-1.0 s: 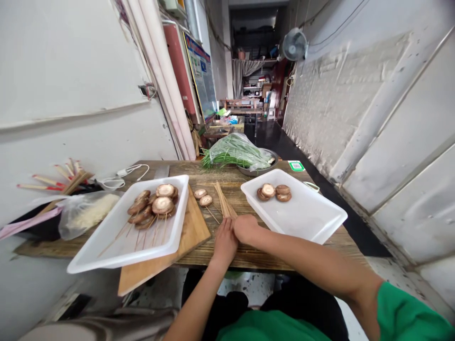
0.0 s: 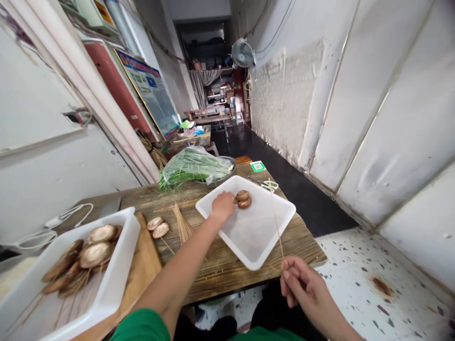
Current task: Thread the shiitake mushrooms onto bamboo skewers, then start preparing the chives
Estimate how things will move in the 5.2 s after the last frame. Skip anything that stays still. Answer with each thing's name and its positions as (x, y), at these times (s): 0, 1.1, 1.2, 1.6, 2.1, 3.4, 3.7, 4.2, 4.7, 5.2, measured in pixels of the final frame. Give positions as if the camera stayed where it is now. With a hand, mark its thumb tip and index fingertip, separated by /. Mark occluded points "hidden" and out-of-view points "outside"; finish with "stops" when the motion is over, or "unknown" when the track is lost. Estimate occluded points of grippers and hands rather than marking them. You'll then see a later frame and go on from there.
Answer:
large shiitake mushroom: hidden (187, 260) (180, 265) (172, 269) (183, 263) (187, 264) (190, 265) (192, 265) stops
bamboo skewer: (277, 227) (251, 307) (247, 306) (231, 296) (222, 317) (209, 304) (209, 303) (214, 296) stops
left hand: (237, 204)/(232, 197) (172, 262)/(184, 252) (165, 266)/(176, 255) (155, 271)/(164, 263) (171, 265)/(179, 254) (173, 258)/(177, 256) (176, 257)/(184, 254) (184, 261)/(189, 255) (188, 263)/(191, 256) (190, 264)/(193, 258)
right hand: (284, 267)/(282, 273) (245, 283)/(241, 271) (230, 265)/(231, 255) (200, 237)/(205, 228) (201, 292)/(198, 289) (214, 313)/(203, 305) (217, 312)/(205, 305) (221, 307)/(211, 299) (220, 305)/(210, 298) (218, 301)/(211, 298)

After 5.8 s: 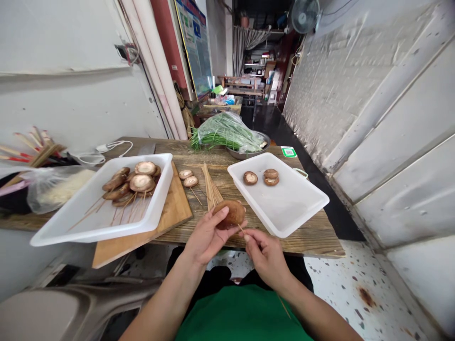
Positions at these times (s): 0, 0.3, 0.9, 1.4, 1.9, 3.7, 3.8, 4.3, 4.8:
large shiitake mushroom: (230, 214) (231, 216) (229, 223) (227, 223) (233, 226) (303, 215) (305, 214) (299, 214) (261, 231)
small round shiitake mushroom: (250, 178) (250, 178) (250, 178) (250, 178) (250, 178) hidden (255, 175) (248, 178) (235, 185)
bamboo skewer: (249, 240) (245, 239) (245, 248) (245, 247) (246, 247) (311, 229) (314, 229) (309, 230) (271, 245)
left hand: (228, 208)/(233, 204) (225, 205)/(230, 198) (230, 218)/(233, 206) (228, 218)/(232, 206) (233, 221)/(236, 209) unknown
right hand: (247, 237)/(238, 236) (247, 243)/(238, 244) (252, 262)/(237, 249) (250, 258)/(235, 250) (249, 254)/(240, 260) (317, 237)/(304, 240) (319, 236)/(307, 240) (313, 236)/(301, 241) (277, 249)/(268, 259)

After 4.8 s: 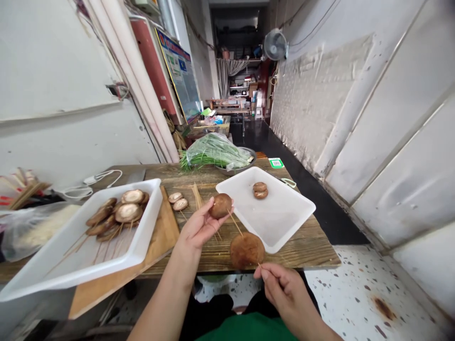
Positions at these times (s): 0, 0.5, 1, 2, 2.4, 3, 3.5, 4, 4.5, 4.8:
large shiitake mushroom: (247, 251) (244, 256) (246, 255) (246, 259) (244, 257) (254, 270) (249, 262) (243, 270) (238, 281) (240, 304)
small round shiitake mushroom: (220, 206) (217, 210) (222, 212) (223, 226) (224, 229) (233, 237) (226, 234) (220, 241) (216, 248) (201, 238)
bamboo skewer: (258, 265) (257, 271) (259, 270) (258, 273) (257, 271) (266, 289) (267, 286) (252, 275) (237, 265) (228, 259)
left hand: (215, 200)/(220, 195) (212, 205)/(217, 198) (219, 209)/(224, 202) (227, 218)/(231, 213) (225, 217)/(231, 213) (230, 222)/(237, 219) (223, 221)/(231, 217) (224, 238)/(226, 221) (223, 242)/(224, 227) (205, 231)/(209, 221)
right hand: (263, 270)/(257, 282) (260, 276)/(256, 288) (261, 274)/(255, 286) (260, 277)/(253, 292) (260, 278)/(252, 289) (270, 299)/(258, 306) (273, 289)/(268, 275) (239, 258)/(240, 261) (245, 269)/(235, 275) (240, 274)/(238, 288)

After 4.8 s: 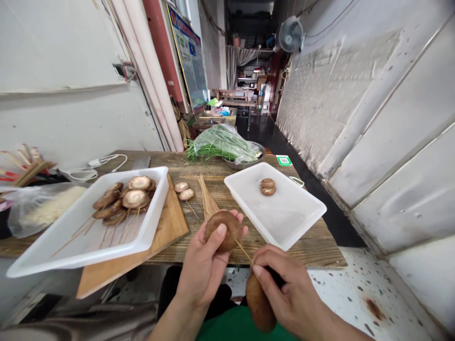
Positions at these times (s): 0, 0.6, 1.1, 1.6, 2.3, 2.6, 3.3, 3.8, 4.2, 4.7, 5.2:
large shiitake mushroom: (260, 301) (266, 312) (264, 306) (260, 300) (253, 272) (255, 272) (257, 264) (246, 251) (247, 237) (241, 236) (248, 256)
small round shiitake mushroom: (223, 231) (219, 229) (219, 229) (227, 236) (222, 230) (225, 231) (229, 233) (228, 223) (233, 212) (223, 212) (222, 216)
bamboo skewer: (246, 254) (249, 263) (248, 261) (251, 258) (272, 285) (272, 284) (273, 278) (261, 267) (256, 254) (255, 260) (261, 267)
left hand: (222, 224)/(226, 214) (217, 218)/(225, 212) (218, 221)/(226, 213) (232, 231)/(236, 220) (223, 223)/(226, 213) (228, 226)/(228, 210) (234, 230)/(234, 215) (226, 217)/(229, 204) (239, 224)/(245, 217) (246, 229)/(250, 225) (215, 206)/(226, 204)
right hand: (259, 271)/(257, 284) (258, 272)/(260, 290) (255, 267)/(257, 283) (258, 265)/(260, 281) (264, 265)/(259, 240) (274, 287)/(265, 309) (274, 283)/(277, 307) (263, 272)/(256, 287) (256, 259)/(251, 274) (260, 270)/(254, 283) (266, 270)/(261, 288)

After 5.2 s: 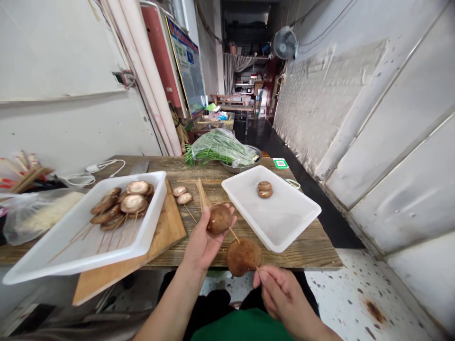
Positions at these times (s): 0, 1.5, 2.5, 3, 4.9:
large shiitake mushroom: (244, 257) (242, 247) (238, 266) (238, 253) (230, 285)
small round shiitake mushroom: (219, 219) (226, 219) (223, 233) (225, 222) (205, 235)
bamboo skewer: (257, 268) (253, 261) (249, 284) (251, 276) hidden
left hand: (212, 209)/(223, 207) (227, 220)/(235, 215) (228, 228)/(233, 225) (231, 225)/(236, 218) (187, 290)/(214, 244)
right hand: (261, 270)/(257, 289) (254, 265)/(249, 279) (248, 292)/(242, 309) (254, 250)/(253, 245) unknown

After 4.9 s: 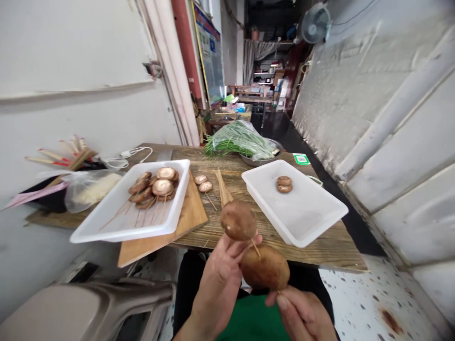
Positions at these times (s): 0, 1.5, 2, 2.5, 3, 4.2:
large shiitake mushroom: (264, 268) (200, 235) (217, 227) (228, 216) (222, 217) (227, 217)
small round shiitake mushroom: (238, 220) (181, 209) (204, 206) (212, 198) (207, 196) (209, 199)
bamboo skewer: hidden (213, 252) (227, 241) (241, 229) (232, 228) (241, 229)
bamboo skewer: hidden hidden (259, 234) (269, 251) (307, 238) (240, 244)
left hand: (227, 266)/(244, 229) (202, 233)/(200, 224) (218, 226)/(216, 221) (227, 213)/(224, 212) (220, 214)/(220, 210) (221, 213)/(224, 211)

